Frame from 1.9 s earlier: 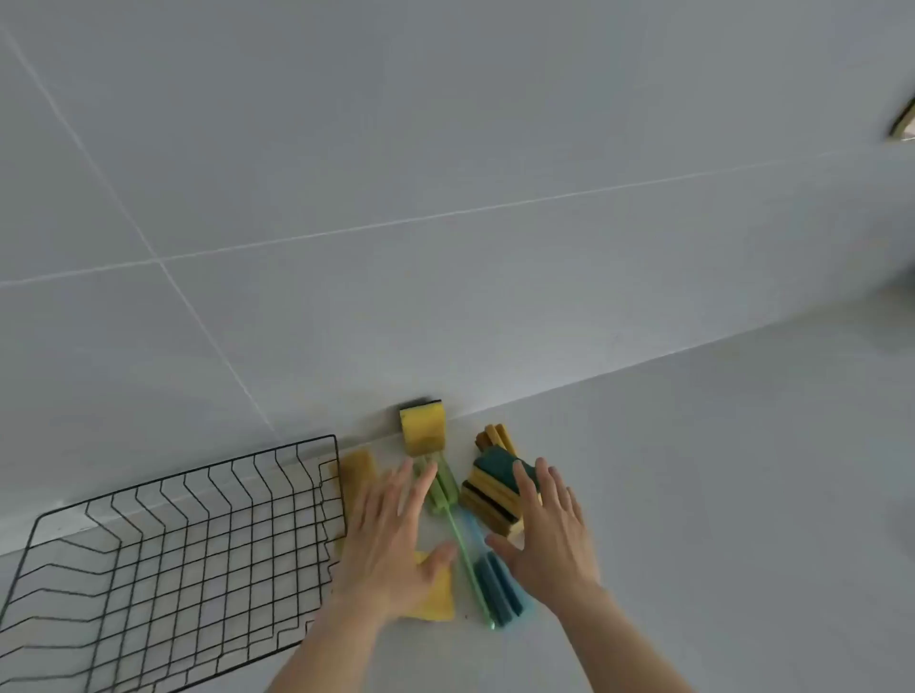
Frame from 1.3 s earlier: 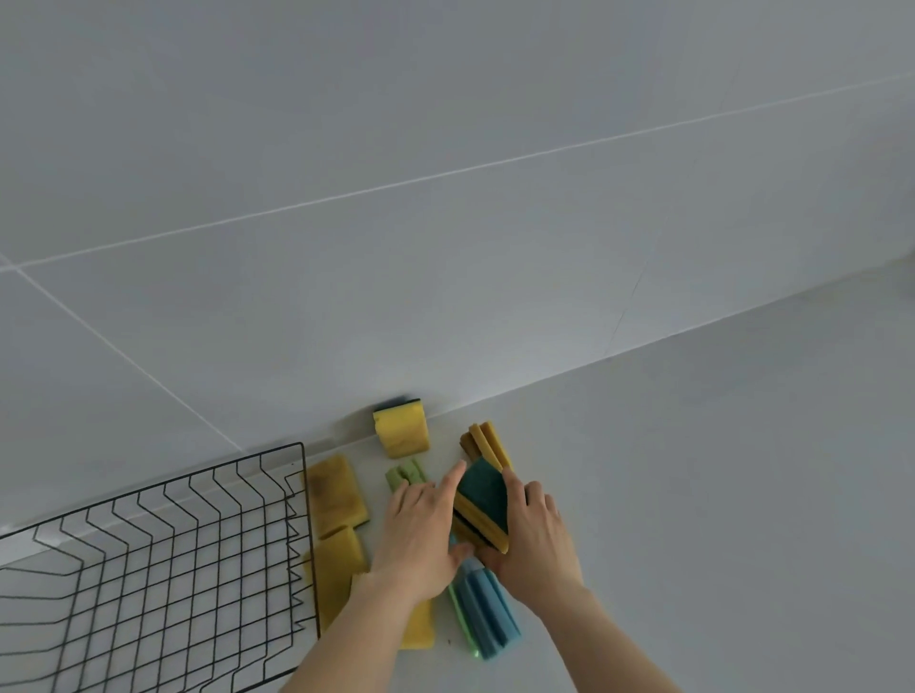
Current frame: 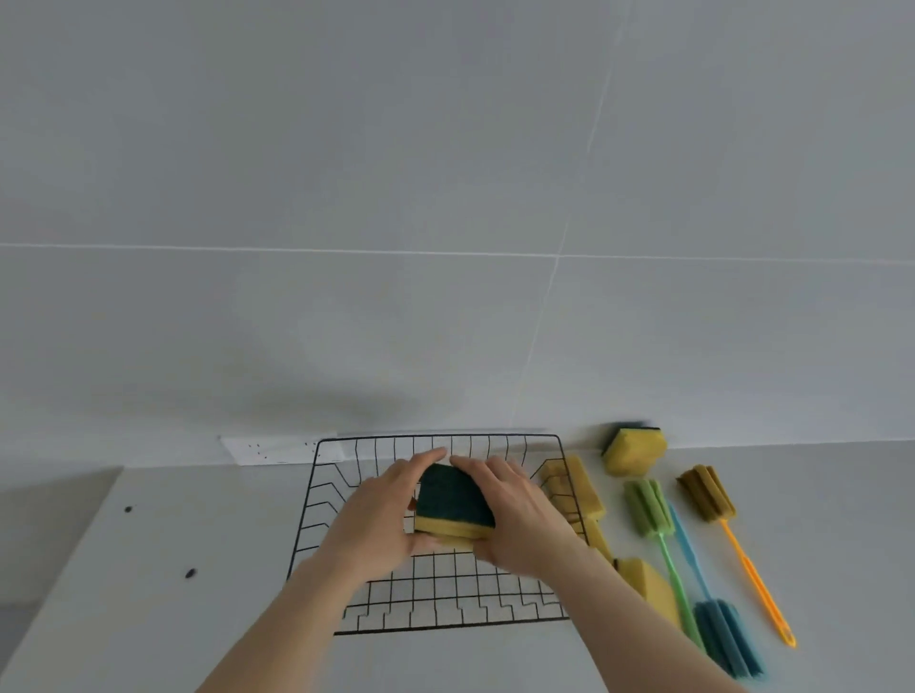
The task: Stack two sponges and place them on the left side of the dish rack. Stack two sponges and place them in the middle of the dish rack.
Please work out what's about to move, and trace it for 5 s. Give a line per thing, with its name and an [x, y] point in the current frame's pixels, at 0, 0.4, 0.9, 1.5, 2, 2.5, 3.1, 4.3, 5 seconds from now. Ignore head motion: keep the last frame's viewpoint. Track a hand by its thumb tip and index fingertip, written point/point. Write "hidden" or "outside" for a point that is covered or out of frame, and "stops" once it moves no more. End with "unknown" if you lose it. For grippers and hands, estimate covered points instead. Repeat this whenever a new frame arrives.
stacked pair of yellow-green sponges: [453, 504] [387, 495] [382, 494] [388, 496] [386, 495] [344, 486] stops
yellow-green sponge: [595, 540] [595, 540] [595, 540] [595, 540] [595, 540] [595, 540] [594, 557] [690, 527] [679, 530]
yellow-green sponge: [649, 589] [649, 589] [649, 589] [649, 589] [649, 589] [649, 589] [628, 597] [676, 593] [680, 575]
left hand: [447, 545]/[444, 446] [365, 521]/[359, 448] [357, 513]/[350, 448] [365, 512]/[355, 450] [364, 519]/[354, 444] [468, 506]/[456, 460] [616, 556]/[602, 505] [720, 541]/[700, 485] [727, 571]/[690, 508]
right hand: [471, 538]/[455, 454] [398, 510]/[373, 444] [387, 509]/[368, 442] [386, 509]/[387, 463] [387, 508]/[389, 454] [518, 502]/[517, 486] [636, 636]/[633, 549] [714, 598]/[710, 538] [728, 577]/[719, 517]

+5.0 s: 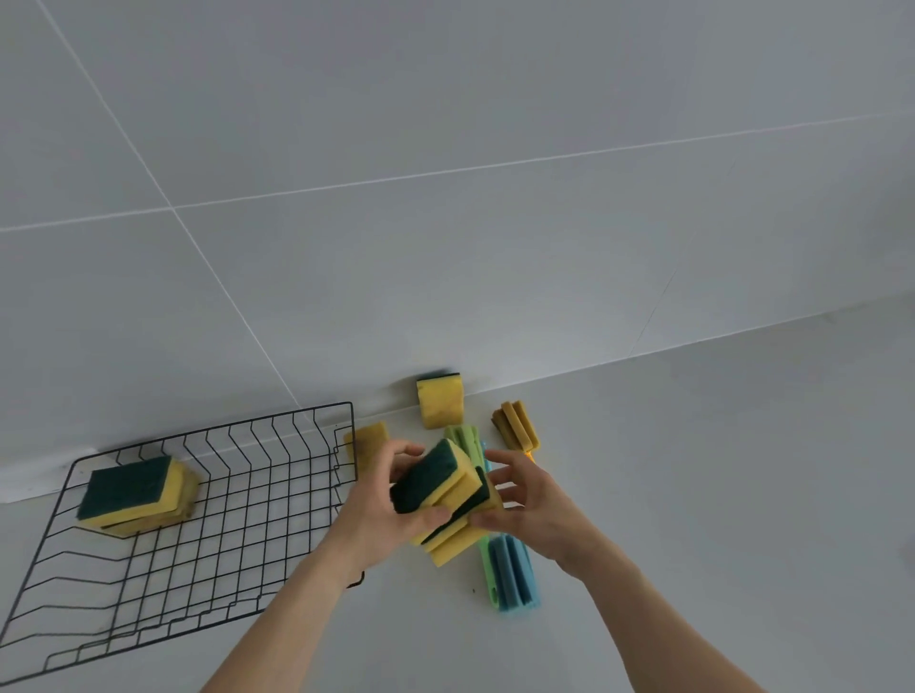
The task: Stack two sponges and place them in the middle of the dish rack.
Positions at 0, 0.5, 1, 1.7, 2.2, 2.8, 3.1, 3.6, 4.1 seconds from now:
yellow-green sponge: [436, 480] [313, 488] [315, 481] [233, 475] [233, 478] [227, 468] [223, 468] [216, 468] [206, 470]
yellow-green sponge: [463, 520] [333, 525] [315, 520] [237, 509] [241, 508] [236, 504] [236, 504] [238, 502] hidden
left hand: [452, 517]/[428, 458] [301, 556]/[288, 454] [289, 530]/[297, 432] [199, 518]/[192, 429] [187, 525]/[175, 440] [190, 511]/[175, 440] [187, 512]/[164, 438] [187, 509]/[171, 445] [224, 471]/[223, 448]
right hand: [472, 519]/[483, 457] [316, 527]/[334, 449] [302, 530]/[292, 412] [228, 500]/[226, 431] [231, 507]/[217, 435] [222, 499]/[224, 433] [221, 499]/[223, 430] [219, 498]/[223, 433] [308, 458]/[314, 455]

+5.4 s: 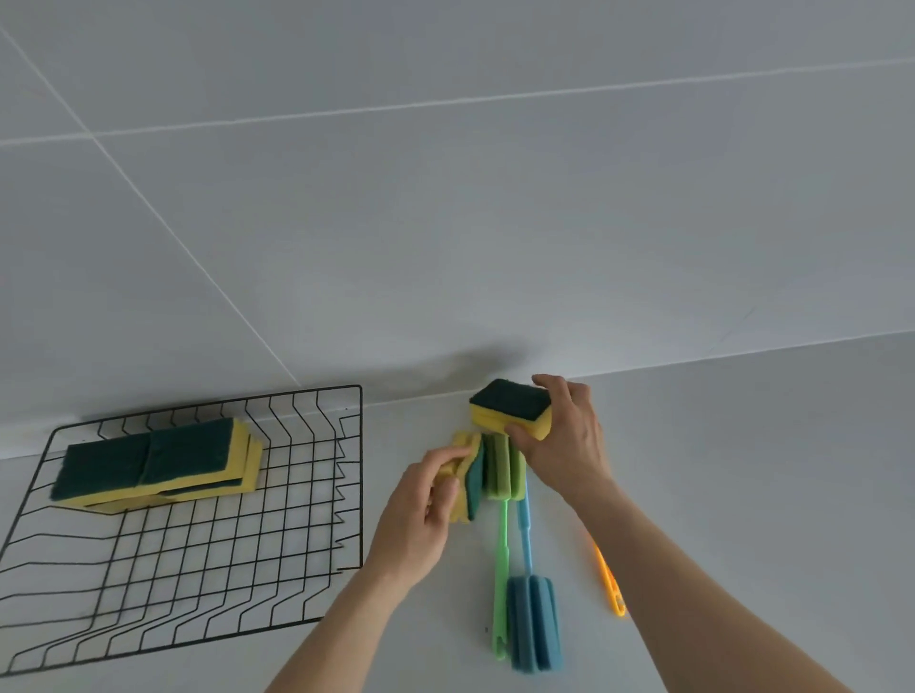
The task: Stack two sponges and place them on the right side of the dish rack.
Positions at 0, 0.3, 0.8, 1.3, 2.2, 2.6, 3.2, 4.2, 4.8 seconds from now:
yellow-green sponge: [463, 477] [442, 462] [447, 502] [446, 524] [455, 512] [319, 475] [270, 475] [285, 471] [283, 474]
yellow-green sponge: [512, 407] [511, 410] [470, 454] [442, 492] [451, 474] [316, 430] [268, 440] [281, 439] [281, 438]
left hand: [452, 475]/[466, 450] [444, 452]/[432, 454] [437, 508]/[409, 437] [468, 545]/[400, 457] [443, 532]/[415, 430] [303, 489]/[277, 385] [252, 490]/[232, 411] [264, 483]/[241, 414] [258, 482]/[241, 418]
right hand: [510, 429]/[533, 385] [507, 439]/[532, 388] [490, 480]/[470, 414] [475, 487]/[409, 445] [471, 502]/[423, 419] [337, 470]/[309, 371] [282, 476]/[273, 394] [289, 472]/[296, 405] [290, 472]/[300, 419]

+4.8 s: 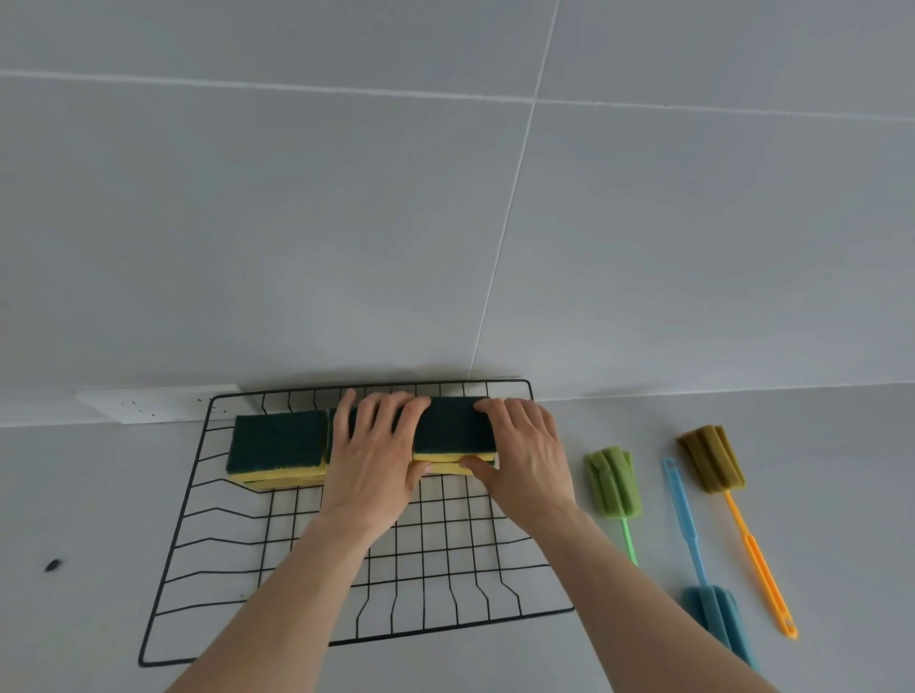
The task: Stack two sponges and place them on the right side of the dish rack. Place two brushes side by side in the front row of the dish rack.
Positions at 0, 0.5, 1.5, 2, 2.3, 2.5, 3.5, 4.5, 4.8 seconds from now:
green sponge brush: [628, 536] [628, 536] [648, 588] [638, 554] [472, 528] [367, 544] [332, 573] [345, 577] [337, 576]
blue sponge brush: [703, 582] [703, 582] [691, 579] [671, 534] [514, 510] [412, 521] [374, 542] [385, 544] [387, 542]
left hand: [427, 472]/[416, 404] [495, 462]/[475, 403] [634, 550]/[652, 499] [614, 549]/[609, 497] [434, 557]/[411, 503] [306, 578]/[286, 535] [280, 589]/[284, 542] [311, 572]/[310, 529] [422, 572]/[413, 520]
right hand: [464, 465]/[481, 411] [524, 452]/[542, 426] [710, 579]/[697, 564] [697, 544]/[679, 531] [544, 512]/[512, 505] [428, 523]/[397, 512] [383, 533]/[365, 521] [412, 561]/[413, 521] [533, 561]/[527, 533]

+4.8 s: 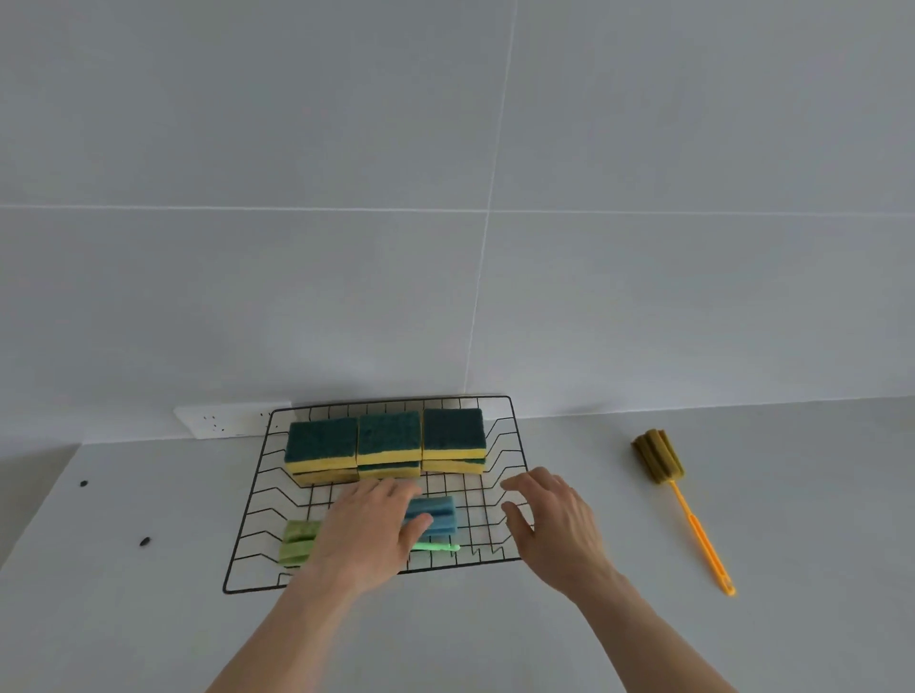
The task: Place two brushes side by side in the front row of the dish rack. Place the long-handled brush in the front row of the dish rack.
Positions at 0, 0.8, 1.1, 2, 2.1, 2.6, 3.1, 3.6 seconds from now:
orange long-handled sponge brush: [683, 502] [683, 502] [684, 500] [632, 482] [609, 472] [405, 470] [364, 492] [367, 500]
left hand: [430, 511]/[423, 483] [678, 506]/[676, 464] [682, 496]/[701, 446] [614, 481]/[617, 453] [593, 473]/[592, 443] [371, 494]/[363, 461] [327, 519]/[321, 489] [328, 509]/[330, 481]
right hand: [509, 506]/[504, 489] [725, 542]/[727, 527] [708, 546]/[708, 527] [694, 517]/[690, 503] [671, 503]/[666, 490] [477, 480]/[452, 461] [429, 500]/[405, 482] [394, 500]/[402, 496]

